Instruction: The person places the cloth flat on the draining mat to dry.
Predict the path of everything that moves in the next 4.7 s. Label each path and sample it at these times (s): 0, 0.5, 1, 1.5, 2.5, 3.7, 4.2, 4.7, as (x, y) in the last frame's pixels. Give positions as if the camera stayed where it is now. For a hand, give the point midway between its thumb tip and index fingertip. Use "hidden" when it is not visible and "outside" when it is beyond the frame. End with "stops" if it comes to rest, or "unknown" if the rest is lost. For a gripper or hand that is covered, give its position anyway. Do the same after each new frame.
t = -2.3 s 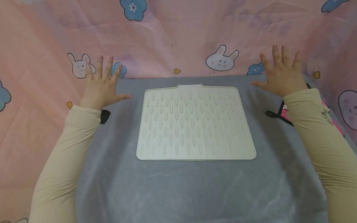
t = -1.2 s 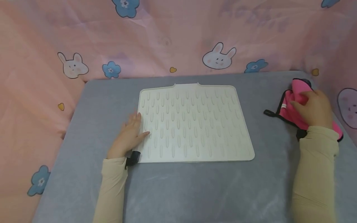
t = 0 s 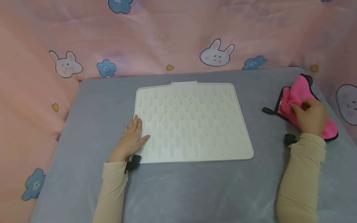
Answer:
pink cloth with black trim: (301, 105) (284, 107) (268, 105) (264, 103) (257, 107) (195, 107) (191, 124) (198, 134)
right hand: (300, 103) (294, 96) (282, 92) (283, 90) (286, 89) (232, 85) (210, 104) (208, 126)

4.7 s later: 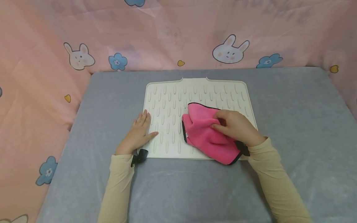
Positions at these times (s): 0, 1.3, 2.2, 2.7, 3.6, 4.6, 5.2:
pink cloth with black trim: (211, 132) (212, 134) (209, 131) (209, 130) (206, 132) (206, 130) (203, 126)
left hand: (158, 122) (194, 113) (186, 113) (180, 115) (177, 111) (172, 117) (166, 107)
right hand: (218, 125) (232, 116) (235, 106) (238, 104) (231, 115) (239, 105) (235, 108)

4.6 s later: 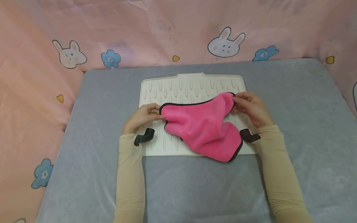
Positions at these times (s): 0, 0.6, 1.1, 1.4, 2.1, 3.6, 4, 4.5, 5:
pink cloth with black trim: (202, 126) (200, 122) (196, 113) (198, 114) (198, 115) (196, 110) stops
left hand: (168, 114) (162, 105) (154, 95) (160, 95) (163, 99) (161, 93) (161, 109) (168, 123) (168, 125)
right hand: (236, 100) (231, 103) (233, 90) (232, 90) (228, 102) (236, 91) (236, 104) (238, 121) (240, 124)

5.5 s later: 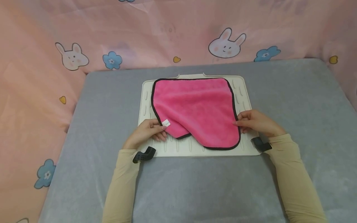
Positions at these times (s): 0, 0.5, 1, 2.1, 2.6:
left hand: (171, 130) (160, 135) (156, 138) (158, 145) (157, 145)

